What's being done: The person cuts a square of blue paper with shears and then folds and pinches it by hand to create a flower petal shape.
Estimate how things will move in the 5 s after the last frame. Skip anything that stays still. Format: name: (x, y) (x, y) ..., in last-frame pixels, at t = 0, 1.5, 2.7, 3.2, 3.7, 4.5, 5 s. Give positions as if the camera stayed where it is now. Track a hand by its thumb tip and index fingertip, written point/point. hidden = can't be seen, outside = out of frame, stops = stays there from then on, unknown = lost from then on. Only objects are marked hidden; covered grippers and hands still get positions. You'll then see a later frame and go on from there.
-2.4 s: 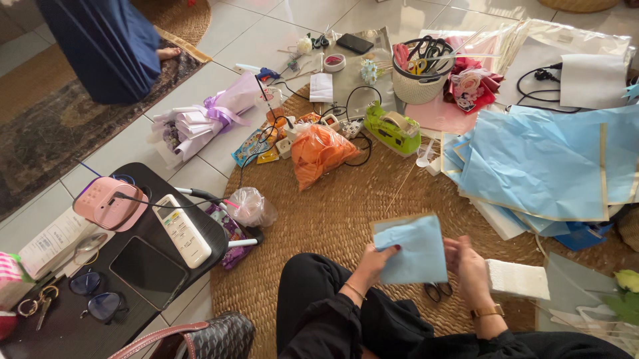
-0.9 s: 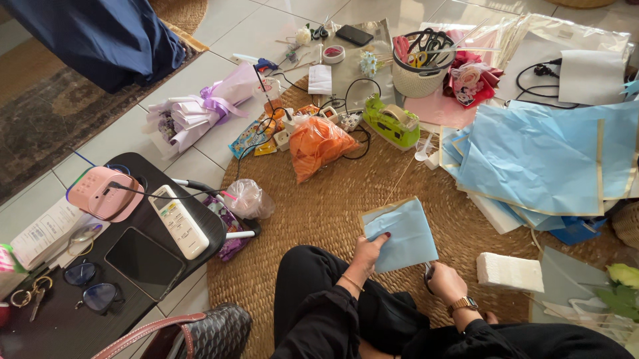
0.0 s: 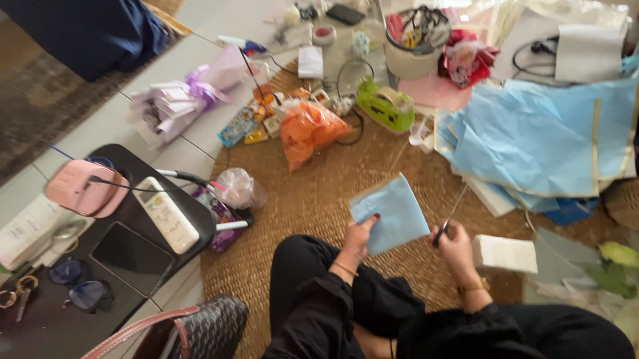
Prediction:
small blue paper square with gold edge: (390, 214) (400, 222) (402, 225) (397, 227) (396, 227) (406, 235) (406, 237)
black-handled scissors: (447, 220) (446, 214) (511, 276) hidden hidden (453, 228) (456, 222)
left hand: (383, 212)/(374, 213) (396, 219)/(389, 220) (390, 223)/(388, 220) (397, 220)/(384, 224) (396, 222)/(385, 225) (404, 230)/(396, 230) (404, 230)/(396, 229)
right hand: (435, 226)/(442, 222) (426, 232)/(438, 217) (465, 300)/(485, 261) unknown

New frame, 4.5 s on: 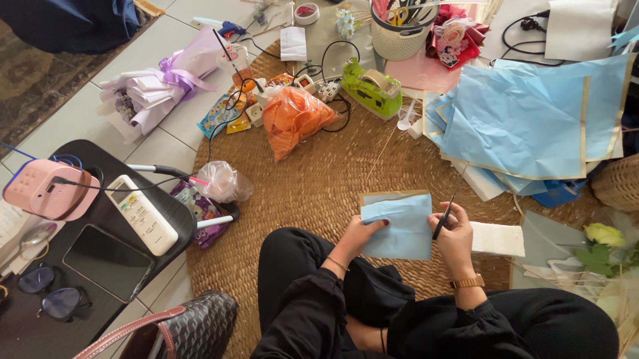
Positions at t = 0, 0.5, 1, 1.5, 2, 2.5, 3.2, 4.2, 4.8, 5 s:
small blue paper square with gold edge: (396, 225) (397, 227) (397, 227) (395, 225) (396, 225) (395, 226) (396, 224) (390, 218) (390, 213) (387, 213)
black-handled scissors: (443, 217) (447, 211) (447, 211) (446, 210) (455, 208) (450, 208) (439, 210) (409, 213) stops
left hand: (394, 220)/(386, 220) (395, 220)/(387, 220) (395, 221)/(387, 221) (394, 219)/(387, 220) (394, 219)/(386, 221) (394, 218)/(385, 221) (395, 218)/(387, 219) (371, 206)/(365, 206) (370, 211)/(359, 191) (360, 209)/(353, 186)
right hand: (427, 216)/(442, 204) (428, 219)/(442, 204) (428, 220)/(441, 206) (434, 217)/(449, 205) (433, 213)/(450, 204) (429, 215)/(445, 205) (422, 220)/(436, 205) (409, 228)/(414, 212) (407, 228)/(410, 208) (406, 225)/(411, 207)

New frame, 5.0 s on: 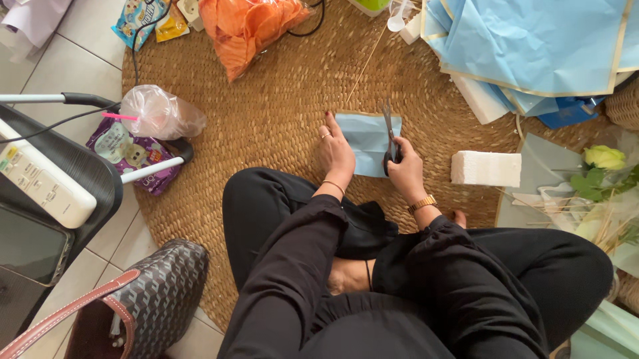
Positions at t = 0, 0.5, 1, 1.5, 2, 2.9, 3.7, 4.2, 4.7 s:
small blue paper square with gold edge: (367, 145) (367, 142) (385, 127) (389, 197) (398, 174) (408, 175) (403, 195) (405, 193) (403, 179)
black-handled scissors: (390, 141) (397, 136) (426, 142) (448, 161) (469, 148) (477, 150) (445, 162) (455, 154) (477, 153)
left hand: (337, 140)/(328, 113) (383, 182)/(380, 148) (375, 153)/(383, 140) (362, 158)/(374, 155) (387, 174)/(380, 165) (392, 166)/(385, 161) (399, 190)/(387, 185) (398, 189)/(394, 168) (386, 172)/(382, 165)
right hand: (388, 157)/(395, 136) (388, 156)/(396, 135) (407, 137)/(427, 120) (426, 183)/(442, 151) (434, 164)/(456, 144) (443, 161)/(462, 151) (417, 174)/(435, 152) (420, 173)/(436, 151) (439, 157)/(470, 143)

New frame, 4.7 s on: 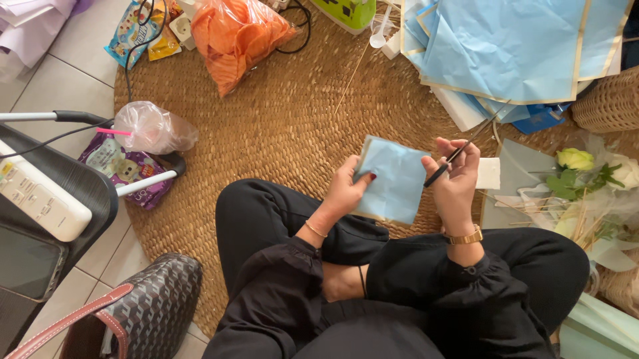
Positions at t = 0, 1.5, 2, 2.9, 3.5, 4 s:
small blue paper square with gold edge: (390, 181) (330, 125) (338, 125) (243, 238) stops
black-handled scissors: (457, 153) (429, 160) (410, 178) (308, 254) (315, 248) (307, 246)
left hand: (374, 174)/(369, 168) (308, 140)/(308, 146) (315, 134)/(312, 141) (218, 254)/(197, 234) (285, 239)/(242, 214) (285, 240)/(239, 215)
right hand: (422, 157)/(450, 143) (437, 177)/(406, 165) (435, 191)/(383, 190) (329, 264)/(303, 276) (342, 252)/(310, 269) (333, 245)/(306, 265)

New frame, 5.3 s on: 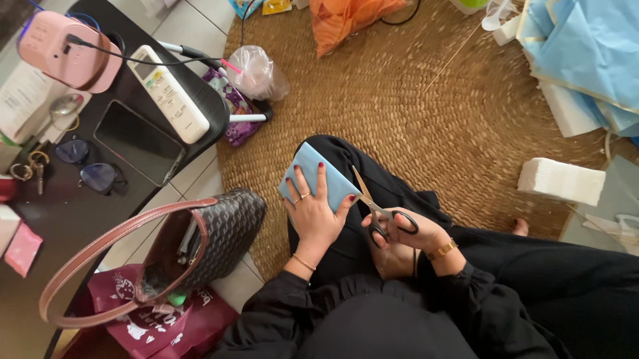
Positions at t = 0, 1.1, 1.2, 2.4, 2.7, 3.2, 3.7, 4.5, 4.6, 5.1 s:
black-handled scissors: (373, 206) (372, 201) (370, 200) (355, 184) (356, 184) (353, 182) (352, 180) (346, 171) (343, 168) (379, 120)
left hand: (353, 199)/(319, 166) (355, 194)/(321, 161) (356, 194)/(321, 161) (354, 194)/(321, 162) (354, 194)/(321, 161) (344, 191)/(320, 163) (347, 192)/(323, 163) (347, 193)/(324, 164) (346, 193)/(324, 164) (332, 193)/(314, 166)
right hand: (399, 215)/(368, 224) (398, 206)/(370, 220) (395, 203)/(369, 218) (366, 192)/(370, 192) (363, 192)/(371, 191) (360, 191)/(368, 190) (356, 189)/(365, 188) (345, 180)/(358, 179) (341, 178)/(355, 177) (367, 142)/(381, 133)

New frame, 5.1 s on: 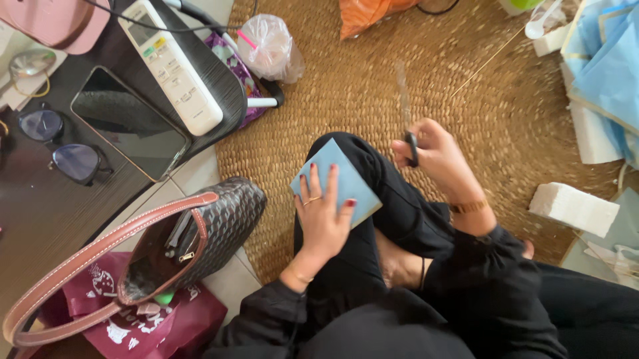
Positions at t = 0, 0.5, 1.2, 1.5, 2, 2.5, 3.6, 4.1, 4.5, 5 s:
small blue paper square with gold edge: (335, 185) (331, 188) (402, 72) (402, 72) (402, 72) (402, 72) (402, 62) (534, 184) (507, 167) (536, 162)
black-handled scissors: (407, 125) (463, 167) (463, 172) (463, 172) (463, 172) (463, 172) (463, 172) hidden hidden hidden
left hand: (348, 200)/(330, 167) (321, 191)/(266, 161) (390, 89)/(361, 53) (423, 138)/(412, 104) (420, 138)/(412, 119) (416, 140)/(411, 126) (386, 64)/(381, 63) (522, 183)/(526, 151) (496, 168)/(490, 138) (484, 146)/(475, 147)
right hand: (392, 149)/(407, 140) (461, 182)/(468, 176) (616, 166)/outside (600, 134)/outside outside outside outside (580, 185)/(538, 144) (495, 193)/(494, 162) (580, 174)/(578, 178)

